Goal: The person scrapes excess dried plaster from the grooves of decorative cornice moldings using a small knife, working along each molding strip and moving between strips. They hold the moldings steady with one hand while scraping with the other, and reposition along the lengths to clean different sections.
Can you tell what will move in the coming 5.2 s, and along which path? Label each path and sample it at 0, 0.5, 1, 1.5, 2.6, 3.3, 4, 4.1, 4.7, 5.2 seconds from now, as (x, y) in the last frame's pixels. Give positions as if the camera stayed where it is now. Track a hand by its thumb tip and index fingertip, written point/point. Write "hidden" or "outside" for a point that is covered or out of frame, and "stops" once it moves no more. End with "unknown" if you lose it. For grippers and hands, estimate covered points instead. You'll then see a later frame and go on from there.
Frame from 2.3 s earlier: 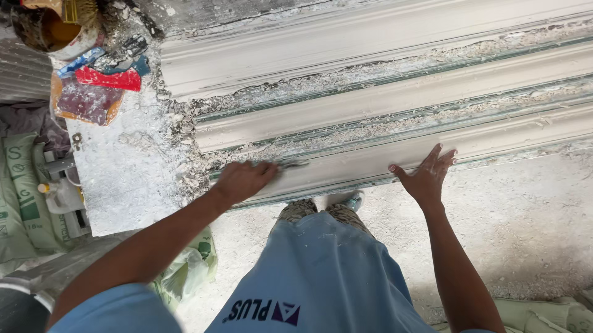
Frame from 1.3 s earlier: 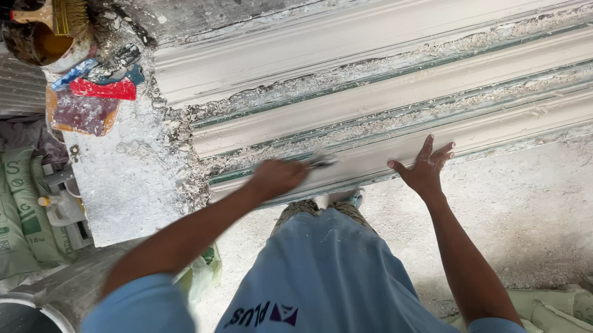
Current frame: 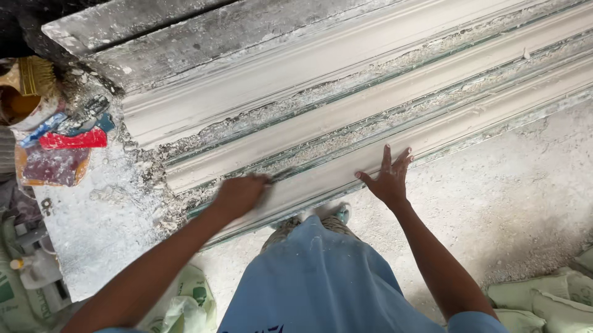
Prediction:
small knife with purple handle: (271, 179) (316, 160) (341, 158) (340, 156) (292, 167) (318, 153) (323, 161) (338, 156) (336, 150) (403, 118)
left hand: (265, 188)/(266, 184) (314, 170)/(315, 161) (326, 167)/(329, 159) (329, 165)/(332, 162) (271, 184)/(285, 167) (311, 159)/(310, 158) (294, 174)/(314, 157) (315, 169)/(330, 154) (319, 159)/(333, 146) (395, 127)/(395, 122)
right hand: (354, 177)/(388, 145) (350, 176)/(382, 144) (343, 177)/(377, 147) (384, 151)/(424, 128) (369, 153)/(408, 130) (407, 140)/(452, 120) (398, 154)/(440, 138) (393, 153)/(436, 138) (458, 125)/(491, 105) (455, 126)/(495, 104)

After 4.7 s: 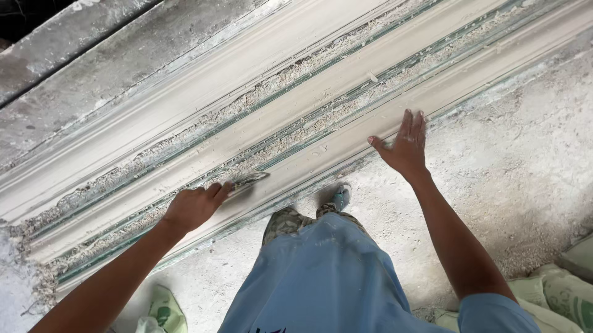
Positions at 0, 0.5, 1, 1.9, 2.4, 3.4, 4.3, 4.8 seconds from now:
small knife with purple handle: (236, 185) (297, 145) (331, 126) (310, 133) (278, 155) (323, 134) (339, 130) (285, 162)
left hand: (217, 197)/(232, 181) (287, 156)/(291, 149) (325, 132)/(326, 129) (284, 141)/(302, 134) (264, 162)/(277, 153) (314, 140)/(324, 131) (320, 142)/(335, 129) (258, 175)/(282, 158)
right hand: (367, 140)/(405, 111) (363, 142)/(409, 110) (366, 142)/(413, 109) (371, 149)/(417, 118) (373, 151)/(420, 119) (369, 147)/(415, 117) (355, 150)/(402, 124) (429, 111)/(470, 81)

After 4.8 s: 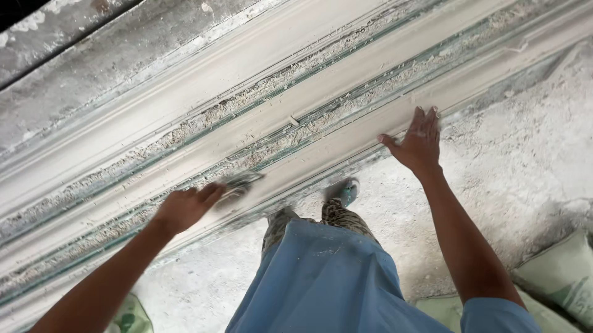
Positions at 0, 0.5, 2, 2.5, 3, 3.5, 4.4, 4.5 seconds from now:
small knife with purple handle: (233, 186) (253, 160) (296, 155) (292, 145) (313, 141) (368, 106) (340, 127) (361, 110)
left hand: (205, 200)/(230, 183) (242, 158)/(236, 160) (278, 159)/(313, 154) (288, 153)/(291, 142) (294, 158)/(313, 142) (355, 115)/(361, 111) (323, 140)/(339, 125) (343, 120)/(347, 116)
right hand: (377, 138)/(418, 110) (378, 137)/(418, 107) (373, 139)/(422, 105) (373, 137)/(424, 103) (372, 139)/(419, 107) (367, 145)/(398, 118) (420, 107)/(475, 74) (421, 107)/(476, 74)

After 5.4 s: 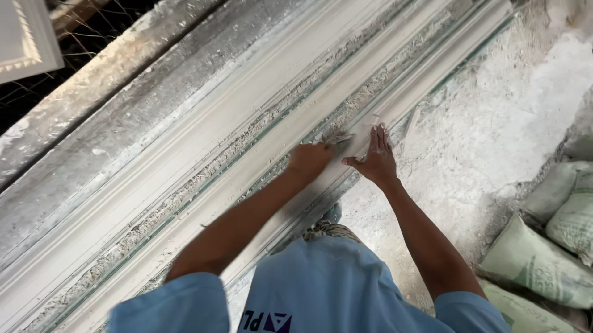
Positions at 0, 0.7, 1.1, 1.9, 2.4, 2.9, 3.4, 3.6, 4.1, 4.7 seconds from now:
small knife with purple handle: (333, 145) (358, 124) (298, 166) (336, 152) (315, 172) (334, 148) (368, 112) (361, 111) (342, 105) (345, 115)
left hand: (324, 155)/(329, 146) (354, 127)/(352, 125) (297, 175)/(297, 166) (321, 169)/(330, 155) (308, 190)/(313, 172) (326, 164)/(332, 147) (359, 121)/(357, 119) (349, 115)/(344, 115) (333, 113)/(331, 111) (338, 125)/(337, 117)
right hand: (341, 164)/(376, 127) (338, 169)/(372, 133) (329, 176)/(362, 143) (391, 122)/(418, 82) (391, 121)/(420, 79) (389, 116)/(420, 72) (376, 115)/(406, 79) (358, 132)/(388, 98) (336, 134)/(364, 106) (358, 133)/(379, 107)

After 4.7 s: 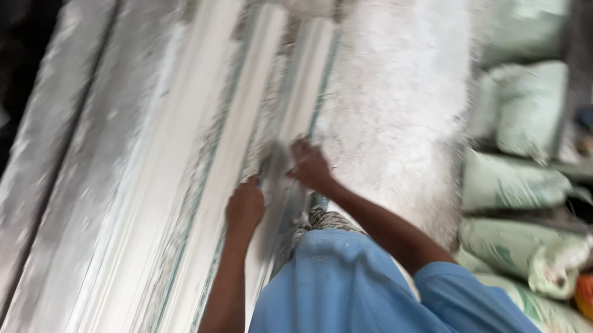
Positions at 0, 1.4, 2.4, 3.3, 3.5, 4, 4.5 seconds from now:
small knife with purple handle: (260, 176) (270, 190) (285, 137) (293, 117) (287, 116) (290, 101) (293, 97)
left hand: (259, 190)/(255, 180) (264, 214)/(265, 195) (286, 148)/(284, 138) (290, 129)/(288, 131) (286, 126)/(284, 121) (291, 111)/(290, 105) (294, 110)/(292, 107)
right hand: (285, 176)/(291, 142) (312, 135)/(315, 121) (320, 82)/(329, 25) (314, 92)/(323, 35) (311, 91)/(321, 33) (311, 96)/(321, 36) (310, 101)/(322, 42)

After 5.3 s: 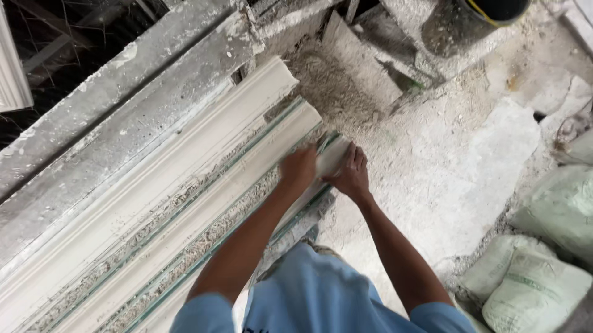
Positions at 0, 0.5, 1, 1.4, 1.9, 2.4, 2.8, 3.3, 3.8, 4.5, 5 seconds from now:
small knife with purple handle: (318, 145) (309, 171) (238, 302) outside outside outside outside outside outside outside outside
left hand: (316, 156)/(316, 146) (307, 180)/(303, 164) (241, 302)/(251, 299) outside outside outside outside outside outside outside outside
right hand: (318, 178)/(355, 136) (333, 166)/(355, 130) (256, 265)/(260, 258) outside outside outside outside outside outside outside outside

